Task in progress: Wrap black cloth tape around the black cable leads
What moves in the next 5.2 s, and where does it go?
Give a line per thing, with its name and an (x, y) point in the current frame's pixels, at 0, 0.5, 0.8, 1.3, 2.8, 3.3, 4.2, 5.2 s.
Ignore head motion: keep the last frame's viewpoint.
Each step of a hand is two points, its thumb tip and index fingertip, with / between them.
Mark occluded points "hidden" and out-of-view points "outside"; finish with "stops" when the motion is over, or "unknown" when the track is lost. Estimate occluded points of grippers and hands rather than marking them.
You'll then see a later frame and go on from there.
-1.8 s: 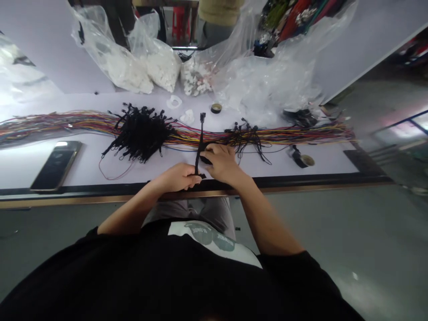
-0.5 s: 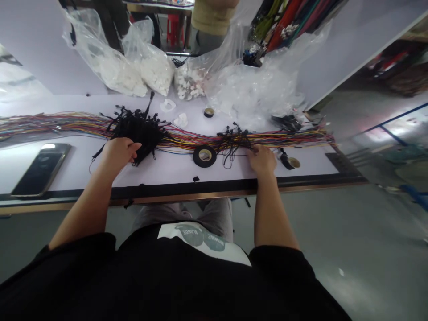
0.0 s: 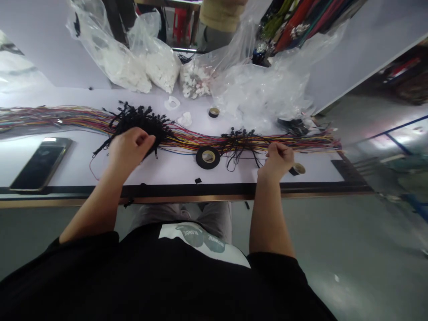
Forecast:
black cloth tape roll: (208, 157) (208, 157) (208, 157) (208, 157) (208, 157) (208, 157) (209, 166) (216, 174)
black cable lead: (262, 144) (257, 133) (221, 135) (216, 143) (212, 162) (203, 163) (195, 165) (206, 165)
left hand: (151, 137)/(147, 141) (194, 161)/(194, 164) (214, 146)/(210, 132) (212, 147)/(215, 149) (212, 159)/(210, 169) (197, 167)/(196, 170) (202, 165)/(201, 167) (203, 166)/(208, 165)
right hand: (275, 143)/(274, 144) (261, 141)/(262, 140) (235, 150)/(241, 151) (227, 159)/(225, 160) (218, 171)/(215, 155) (215, 153)/(211, 158) (205, 174)/(207, 160) (208, 167)/(204, 171)

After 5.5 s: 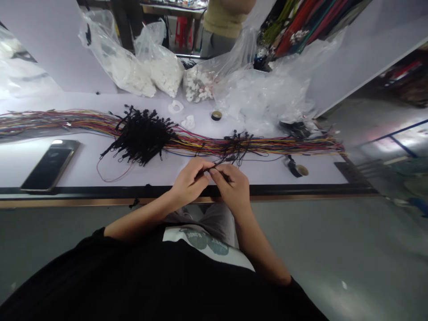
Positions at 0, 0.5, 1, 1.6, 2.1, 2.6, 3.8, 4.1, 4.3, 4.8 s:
black cloth tape roll: (221, 175) (219, 167) (203, 175) (209, 154) (198, 156) (208, 161) (210, 159) (206, 149) (200, 154) (210, 153)
black cable lead: (209, 169) (209, 166) (224, 170) (214, 168) (220, 169) (218, 169) (220, 168) (228, 167) (227, 173) (230, 170)
left hand: (211, 173)/(214, 169) (215, 168)/(205, 158) (216, 173)/(207, 172) (210, 170)/(209, 168) (205, 161)/(208, 165) (211, 169)/(209, 169) (211, 170)/(210, 173) (209, 165)/(206, 156) (206, 163)/(211, 163) (212, 176)/(209, 171)
right hand: (212, 169)/(208, 173) (216, 170)/(212, 156) (221, 170)/(215, 166) (213, 163)/(214, 164) (216, 163)/(219, 167) (217, 163)/(221, 170) (214, 165)/(218, 170) (215, 165)/(218, 169) (215, 168)/(219, 173) (221, 165)/(226, 171)

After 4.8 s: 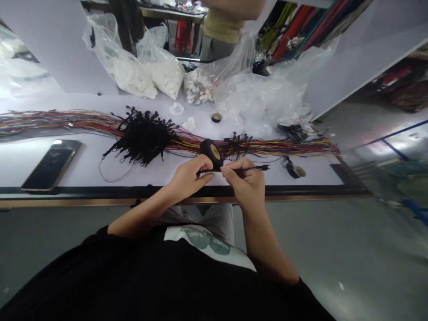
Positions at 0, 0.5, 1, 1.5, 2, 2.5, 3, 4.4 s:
black cloth tape roll: (211, 154) (210, 154) (201, 176) (214, 165) (200, 158) (214, 195) (208, 188) (206, 191)
black cable lead: (231, 170) (235, 171) (237, 170) (235, 167) (232, 175) (245, 166) (241, 167) (247, 168)
left hand: (212, 177)/(209, 171) (210, 166)/(206, 162) (216, 203)/(211, 166) (211, 177)/(206, 175) (208, 161)/(209, 167) (207, 218)/(213, 182) (213, 183)/(205, 176) (214, 205)/(215, 184)
right hand: (222, 166)/(227, 172) (220, 167)/(224, 172) (222, 165)/(228, 175) (221, 161)/(226, 174) (212, 170)/(216, 174) (221, 162)/(228, 174) (216, 165)/(223, 174) (220, 166)/(228, 174)

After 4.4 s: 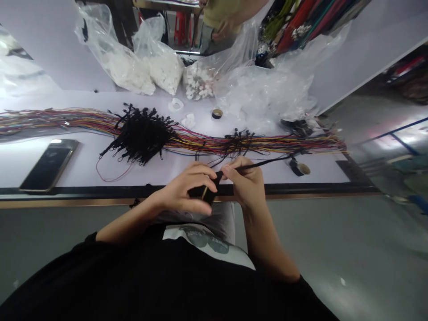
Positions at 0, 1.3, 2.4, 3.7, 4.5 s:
black cloth tape roll: (206, 191) (196, 153) (211, 171) (212, 163) (234, 147)
black cable lead: (249, 167) (245, 170) (224, 158) (203, 152) (196, 160)
left hand: (214, 205)/(215, 183) (207, 171)/(206, 170) (205, 160)/(205, 164) (203, 176)/(193, 183) (199, 183)/(193, 190)
right hand: (221, 165)/(229, 173) (212, 168)/(216, 173) (203, 170)/(206, 165) (205, 173)/(203, 173) (223, 148)/(220, 149)

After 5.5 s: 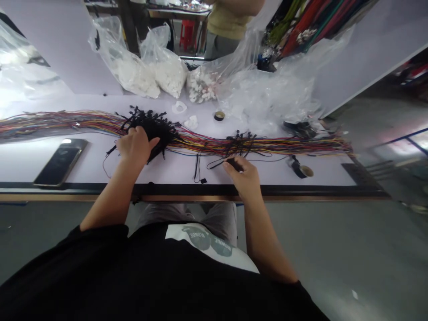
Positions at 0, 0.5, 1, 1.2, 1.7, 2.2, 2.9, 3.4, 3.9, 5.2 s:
black cloth tape roll: (234, 164) (231, 173) (225, 175) (223, 174) (232, 166) (232, 170) (224, 174) (227, 171) (210, 155) (212, 194)
black cable lead: (198, 165) (197, 162) (211, 156) (216, 161) (218, 164) (214, 162) (212, 168) (214, 169) (225, 168) (231, 170)
left hand: (160, 136)/(145, 135) (199, 157)/(194, 156) (210, 160)/(209, 156) (216, 165)/(214, 164) (214, 170)/(215, 172) (211, 160)/(208, 164) (213, 170)/(218, 171) (220, 171)/(218, 174) (221, 177)/(216, 175) (211, 214)/(218, 178)
right hand: (224, 162)/(224, 162) (222, 171)/(221, 169) (223, 168)/(217, 163) (225, 166)/(221, 158) (226, 164)/(224, 157) (230, 173)/(228, 158) (220, 174)/(224, 160) (222, 175)/(220, 164) (221, 175)/(219, 172) (225, 165)/(227, 174)

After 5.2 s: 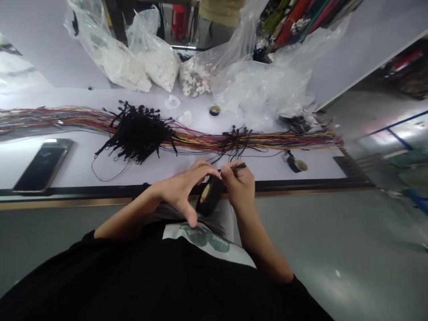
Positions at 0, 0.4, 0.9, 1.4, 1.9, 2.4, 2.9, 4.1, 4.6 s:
black cloth tape roll: (210, 194) (206, 159) (198, 162) (211, 154) (194, 160) (213, 160) (199, 156) (198, 156) (206, 175)
black cable lead: (229, 169) (223, 170) (231, 169) (224, 168) (231, 165) (230, 167) (233, 172) (241, 169) (247, 169)
left hand: (209, 216)/(215, 177) (210, 172)/(208, 176) (211, 183)/(211, 169) (209, 171)/(207, 175) (210, 181)/(207, 168) (208, 168)/(206, 172) (208, 163)/(205, 169) (212, 170)/(207, 161) (214, 178)/(210, 170)
right hand: (222, 164)/(224, 172) (213, 168)/(216, 169) (219, 166)/(222, 173) (215, 165)/(218, 168) (219, 161)/(223, 167) (215, 164)/(220, 166) (216, 167)/(218, 171) (218, 166)/(223, 171) (221, 165)/(226, 172)

